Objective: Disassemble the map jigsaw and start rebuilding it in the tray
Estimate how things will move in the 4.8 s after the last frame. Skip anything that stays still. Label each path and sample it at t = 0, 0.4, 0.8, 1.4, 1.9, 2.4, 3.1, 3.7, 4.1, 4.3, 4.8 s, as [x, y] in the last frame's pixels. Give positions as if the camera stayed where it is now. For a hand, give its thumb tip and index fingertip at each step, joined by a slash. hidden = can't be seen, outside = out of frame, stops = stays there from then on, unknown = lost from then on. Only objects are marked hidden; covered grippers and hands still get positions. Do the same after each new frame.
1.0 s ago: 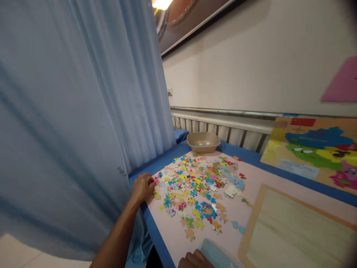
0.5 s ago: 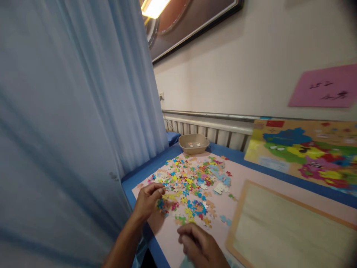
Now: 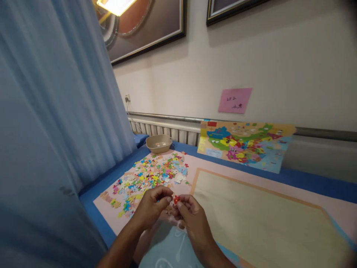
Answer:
red jigsaw piece: [176, 199] [184, 194] [186, 192] [193, 186] [196, 188] [192, 186] stops
left hand: [171, 199]/[173, 199] [182, 195]/[182, 194] [184, 191]/[184, 193] [195, 187]/[193, 183] [193, 190]/[193, 190] [189, 186]/[190, 185] [190, 187]/[192, 185] stops

